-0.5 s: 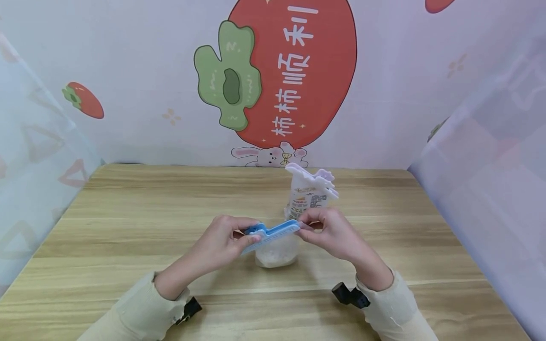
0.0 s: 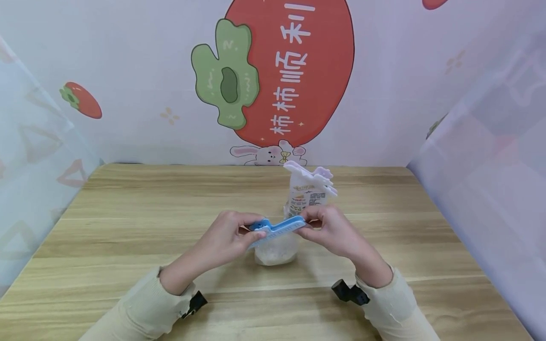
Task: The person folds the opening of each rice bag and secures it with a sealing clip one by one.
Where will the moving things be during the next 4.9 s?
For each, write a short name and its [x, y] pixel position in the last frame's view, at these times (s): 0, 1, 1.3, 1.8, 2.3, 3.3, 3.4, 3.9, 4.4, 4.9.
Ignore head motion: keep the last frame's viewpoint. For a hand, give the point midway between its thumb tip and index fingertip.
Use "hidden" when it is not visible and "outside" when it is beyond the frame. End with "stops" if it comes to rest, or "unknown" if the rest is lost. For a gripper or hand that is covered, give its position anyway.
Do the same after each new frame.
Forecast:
blue sealing clip: [276, 230] [277, 229] [282, 227] [282, 225] [282, 225] [278, 229] [278, 229] [278, 225] [271, 223] [260, 218]
clear bag of rice: [276, 250] [276, 249] [276, 250] [275, 249] [276, 249] [277, 249] [277, 249] [276, 246] [271, 245] [261, 241]
left hand: [269, 234] [271, 234] [276, 233] [276, 232] [276, 232] [260, 247] [260, 247] [260, 243] [256, 242] [245, 238]
right hand: [297, 232] [298, 234] [297, 234] [297, 233] [296, 234] [295, 247] [293, 246] [293, 244] [287, 243] [276, 237]

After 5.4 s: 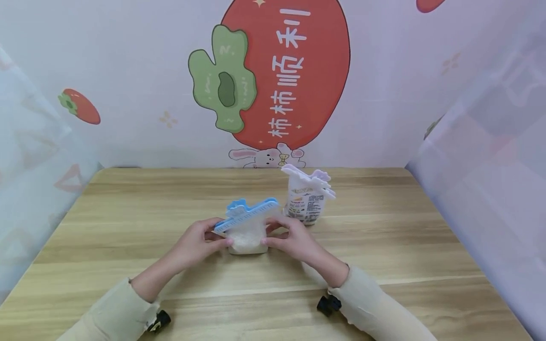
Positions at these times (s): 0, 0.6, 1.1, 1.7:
blue sealing clip: [245, 214] [234, 205] [229, 196] [226, 189]
clear bag of rice: [247, 237] [237, 228] [232, 219] [229, 210]
left hand: [231, 234] [220, 225] [215, 215] [212, 208]
right hand: [261, 233] [250, 224] [245, 215] [242, 206]

